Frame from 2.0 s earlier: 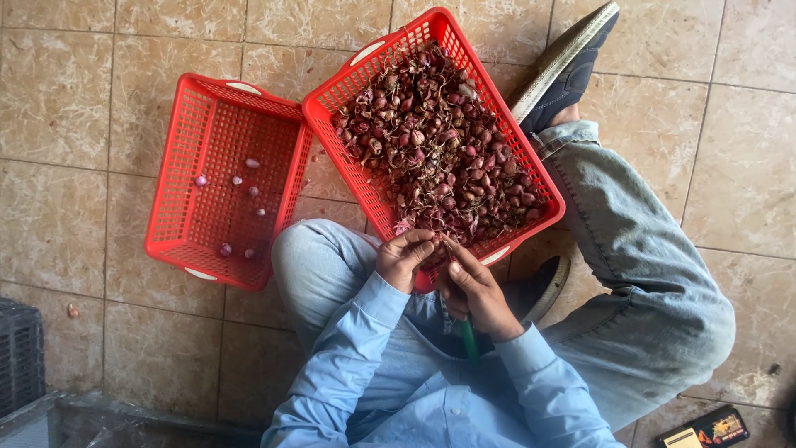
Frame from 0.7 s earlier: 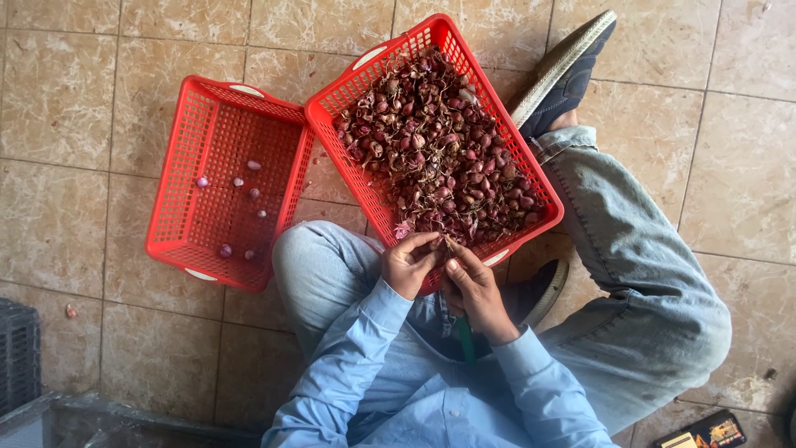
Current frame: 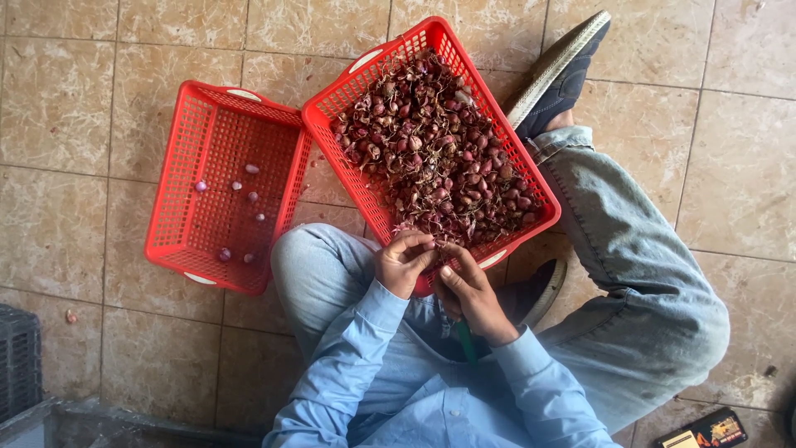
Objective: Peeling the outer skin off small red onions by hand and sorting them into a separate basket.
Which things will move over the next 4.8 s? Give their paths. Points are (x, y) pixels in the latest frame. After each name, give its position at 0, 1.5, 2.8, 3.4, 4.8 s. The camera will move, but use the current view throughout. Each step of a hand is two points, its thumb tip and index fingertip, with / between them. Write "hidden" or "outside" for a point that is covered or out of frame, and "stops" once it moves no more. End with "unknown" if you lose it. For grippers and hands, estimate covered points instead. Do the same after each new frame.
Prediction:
right hand: (446, 268)/(440, 242) (448, 275)/(439, 240) (442, 282)/(433, 248) (452, 272)/(445, 237) (441, 283)/(435, 242)

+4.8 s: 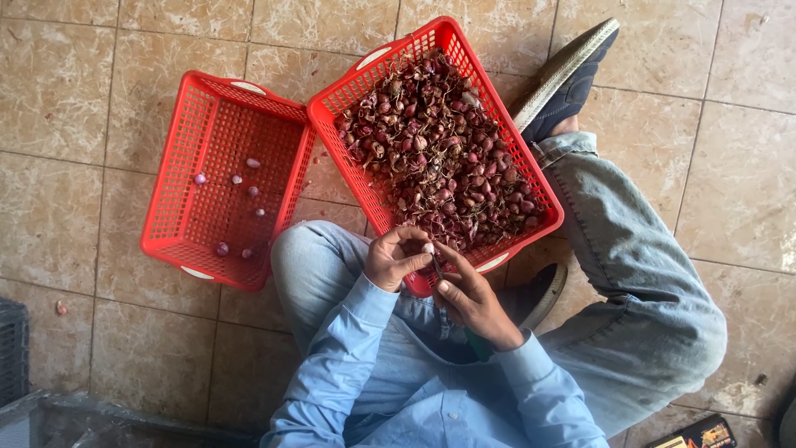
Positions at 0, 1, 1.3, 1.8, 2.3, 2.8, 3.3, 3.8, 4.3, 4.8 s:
left hand: (432, 260)/(425, 237) (431, 253)/(427, 233) (435, 257)/(427, 237) (427, 245)/(427, 229) (422, 243)/(420, 230) (430, 247)/(425, 234) (433, 250)/(426, 234) stops
right hand: (443, 284)/(437, 242) (451, 274)/(441, 242) (452, 273)/(442, 243) (457, 272)/(449, 238) (465, 267)/(459, 233) (441, 279)/(440, 236) (446, 279)/(440, 239) (454, 273)/(452, 231) (450, 279)/(443, 238) (459, 267)/(455, 232)

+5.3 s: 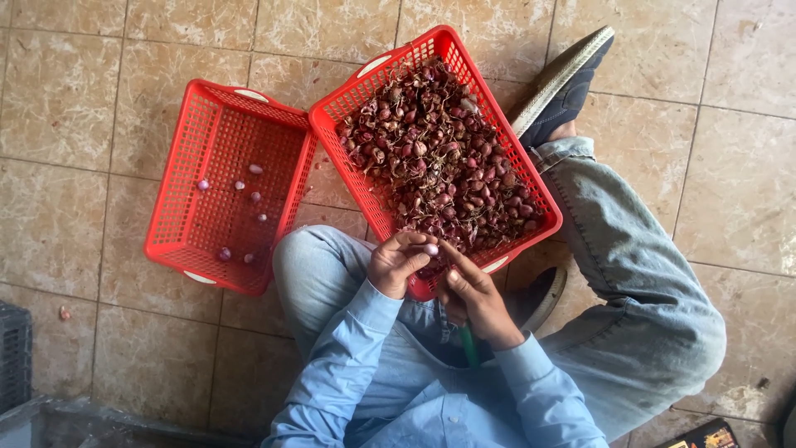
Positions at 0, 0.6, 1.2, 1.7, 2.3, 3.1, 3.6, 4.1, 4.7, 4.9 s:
small red onion: (430, 249) (334, 231) (213, 251) stops
small red onion: hidden hidden hidden hidden (447, 232) (446, 246) (448, 249) (431, 250) (431, 240) (432, 241)
left hand: (426, 256)/(421, 240) (339, 235)/(336, 229) (444, 203)/(447, 199) (442, 205)/(440, 198) (448, 243)/(444, 225) (445, 255)/(440, 244) (444, 255)/(441, 245) (437, 246)/(433, 237) stops
right hand: (453, 274)/(445, 239) (467, 260)/(467, 235) (469, 259)/(469, 238) (472, 259)/(470, 237) (471, 263)/(464, 234) (457, 274)/(448, 241) (464, 264)/(455, 250) (464, 259)/(458, 244) (472, 259)/(462, 241) (461, 266)/(458, 235)

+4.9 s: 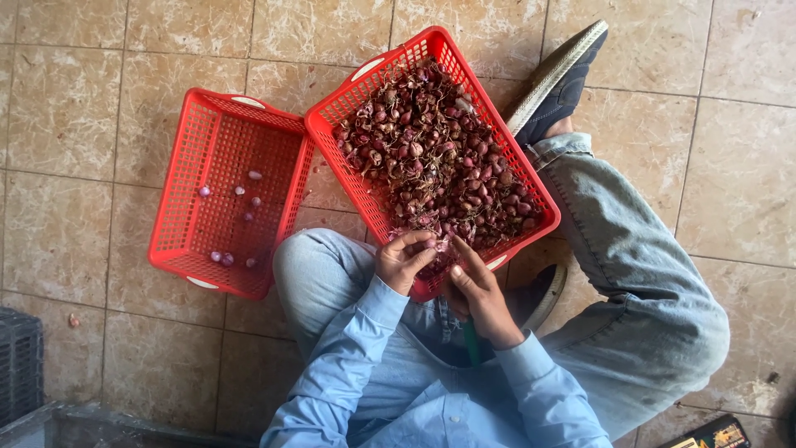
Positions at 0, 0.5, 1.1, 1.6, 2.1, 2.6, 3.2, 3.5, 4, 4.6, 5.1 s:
left hand: (434, 252)/(429, 237) (443, 258)/(439, 249) (425, 246)/(430, 234) (431, 250)/(431, 239) (434, 250)/(434, 242) (434, 249)/(431, 242) (431, 252)/(431, 242) (430, 252)/(431, 238) (429, 257)/(430, 239) (426, 252)/(426, 239) (431, 257)/(427, 249)
right hand: (457, 267)/(454, 236) (451, 270)/(444, 252) (460, 263)/(457, 234) (445, 279)/(442, 239) (445, 280)/(440, 240) (444, 281)/(438, 245) (457, 272)/(453, 241) (454, 276)/(452, 238) (451, 278)/(443, 243) (462, 270)/(458, 235) (459, 274)/(447, 241)

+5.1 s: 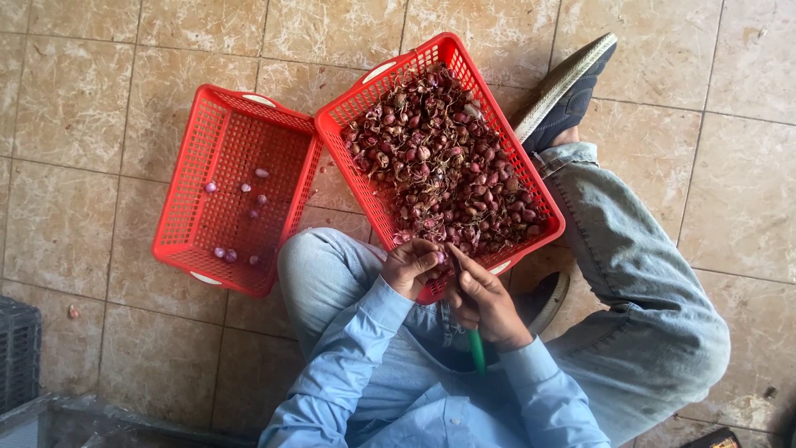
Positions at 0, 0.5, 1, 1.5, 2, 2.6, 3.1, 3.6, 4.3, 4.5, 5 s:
right hand: (465, 275)/(453, 241) (465, 273)/(462, 238) (454, 284)/(450, 242) (454, 283)/(447, 244) (458, 279)/(452, 241) (466, 270)/(462, 236) (462, 274)/(453, 242) (456, 277)/(448, 245) stops

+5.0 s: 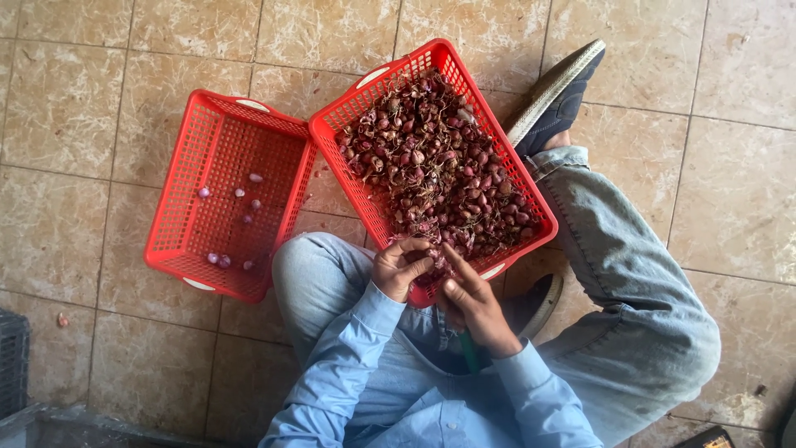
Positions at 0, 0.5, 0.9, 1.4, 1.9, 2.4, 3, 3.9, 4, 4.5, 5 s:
green-handled knife: (466, 341) (465, 341) (463, 338) (464, 338) (464, 338) (463, 338) (466, 338) (460, 288) (457, 293) (510, 324) (477, 338)
small red onion: (433, 254) (433, 255) (433, 256) (436, 258) (434, 257) (431, 258) (432, 256) (273, 259) (254, 259) (254, 259) hidden
left hand: (429, 262)/(423, 247) (433, 265)/(426, 250) (435, 266)/(425, 253) (436, 268)/(427, 257) (434, 268)/(424, 257) (428, 264)/(421, 253) (426, 261)/(421, 251) (279, 221)/(260, 206) (332, 212)/(325, 201) (451, 213)/(459, 215) (439, 258)/(437, 246)
right hand: (448, 283)/(445, 245) (447, 282)/(440, 246) (453, 278)/(444, 246) (455, 275)/(446, 244) (451, 278)/(444, 247) (451, 278)/(444, 247) (453, 277)/(448, 244) (451, 300)/(468, 256) (458, 309)/(471, 262) (487, 306)/(489, 274) (455, 279)/(447, 245)

